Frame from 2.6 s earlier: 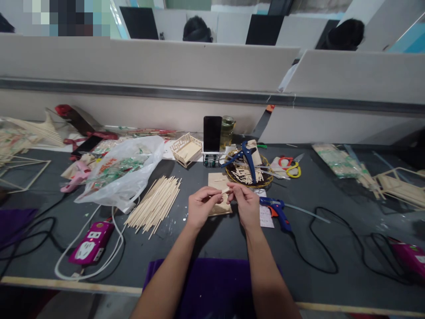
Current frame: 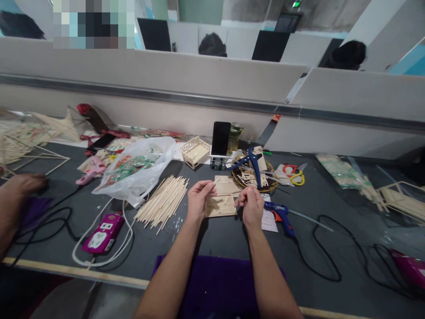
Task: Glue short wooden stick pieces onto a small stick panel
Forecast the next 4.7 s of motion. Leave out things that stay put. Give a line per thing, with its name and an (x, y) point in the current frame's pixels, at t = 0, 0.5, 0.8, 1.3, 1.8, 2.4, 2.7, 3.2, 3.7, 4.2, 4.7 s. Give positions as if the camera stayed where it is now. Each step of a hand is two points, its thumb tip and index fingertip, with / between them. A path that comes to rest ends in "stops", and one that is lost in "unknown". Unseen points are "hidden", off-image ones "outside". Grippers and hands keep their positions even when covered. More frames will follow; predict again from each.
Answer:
short wooden stick piece: (215, 183) (207, 182) (204, 180) (206, 182) (222, 191) (224, 193) (225, 193) (229, 194) stops
left hand: (214, 184)/(212, 182) (206, 183)/(204, 183) (201, 181)/(201, 181) (205, 183)/(203, 180) (220, 188)/(218, 184) (224, 191)/(225, 187) (229, 195)/(227, 193) (229, 198)/(231, 197) (231, 197)/(229, 194) (231, 194)/(229, 195) (231, 193)/(228, 196)
right hand: (248, 187)/(243, 195) (208, 162)/(204, 167) (150, 156)/(140, 147) (223, 175)/(223, 175) (226, 194)/(226, 193) (228, 193)/(228, 193) (229, 192)/(230, 195) (236, 192)/(234, 189) stops

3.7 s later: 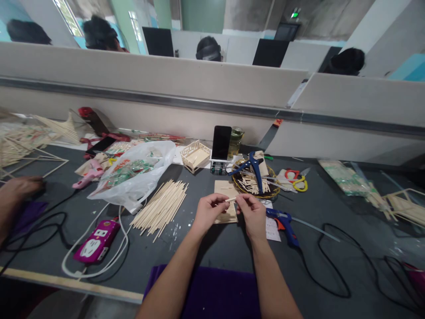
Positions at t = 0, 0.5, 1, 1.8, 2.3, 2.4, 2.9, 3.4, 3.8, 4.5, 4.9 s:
right hand: (238, 197)/(236, 199) (236, 196)/(235, 197) (237, 196)/(235, 196) (237, 197)/(235, 194) (238, 198)/(234, 194) (237, 199)/(234, 195) (238, 198)/(234, 194) (239, 198)/(234, 195) (244, 196)/(240, 191) (283, 227)/(280, 225) (285, 223)/(281, 221)

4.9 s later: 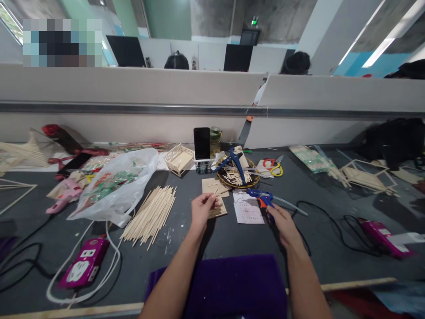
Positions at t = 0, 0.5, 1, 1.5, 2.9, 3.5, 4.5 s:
blue hot glue gun: (265, 200) (238, 200) (234, 202) (233, 202) (238, 201) (259, 199) (264, 205)
short wooden stick piece: (215, 195) (211, 193) (211, 192) (211, 192) (212, 191) (213, 190) (226, 200)
left hand: (218, 194)/(216, 196) (213, 192)/(212, 195) (213, 193)/(212, 196) (213, 194)/(213, 196) (214, 193)/(213, 195) (213, 192)/(213, 194) (222, 200)/(226, 204)
right hand: (266, 206)/(263, 205) (232, 208)/(232, 203) (232, 211)/(231, 205) (231, 211)/(231, 209) (234, 210)/(234, 207) (254, 204)/(250, 209) (232, 200)/(227, 197)

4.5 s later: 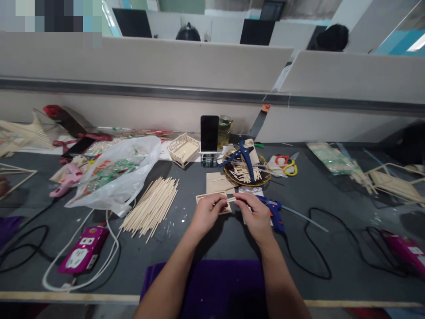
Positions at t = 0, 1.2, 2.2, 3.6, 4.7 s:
short wooden stick piece: (231, 199) (235, 200) (222, 190) (228, 196) (227, 193)
left hand: (227, 200)/(231, 204) (230, 202)/(232, 200) (218, 193)/(218, 191) (227, 200)/(224, 198) (224, 199)/(223, 195)
right hand: (238, 200)/(233, 197) (241, 200)/(239, 198) (229, 191)/(229, 186) (234, 193)/(232, 190) (234, 193)/(232, 189)

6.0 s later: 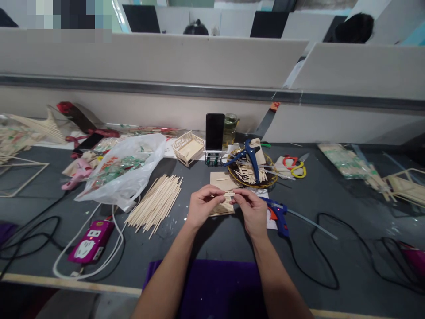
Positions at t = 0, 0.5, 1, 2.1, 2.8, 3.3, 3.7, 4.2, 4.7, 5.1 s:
short wooden stick piece: (229, 194) (230, 194) (229, 194) (230, 194) (228, 195) (230, 190) (221, 202) hidden hidden hidden
left hand: (225, 198)/(224, 194) (227, 199)/(225, 195) (227, 199)/(224, 194) (226, 199)/(225, 195) (223, 195)/(224, 197) (211, 187)/(214, 186) (190, 180)/(191, 178) (219, 193)/(218, 190) (231, 208)/(231, 205) (225, 200)/(227, 204)
right hand: (235, 194)/(234, 191) (235, 194)/(234, 191) (234, 195)/(232, 190) (234, 196)/(232, 195) (232, 196)/(231, 194) (235, 194)/(234, 191) (225, 199)/(223, 197) (222, 205)/(216, 198) (214, 210)/(208, 199) (212, 214)/(206, 205)

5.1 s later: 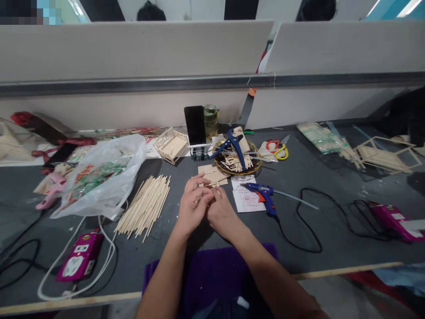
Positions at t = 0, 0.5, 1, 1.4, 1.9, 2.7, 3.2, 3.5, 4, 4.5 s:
left hand: (210, 193)/(214, 196) (224, 205)/(225, 204) (193, 190)/(196, 196) (168, 177)/(171, 187) (179, 178)/(181, 187) (179, 178)/(181, 186) (180, 178)/(182, 186) (180, 178)/(183, 187) (180, 178)/(184, 187) (160, 176)/(167, 184)
right hand: (202, 208)/(196, 200) (196, 215)/(188, 214) (191, 240)/(185, 236) (236, 176)/(238, 186) (213, 176)/(212, 177) (207, 178)/(209, 176) (207, 176)/(207, 173) (212, 181)/(214, 181) (215, 178)/(213, 175) (207, 175)/(207, 173)

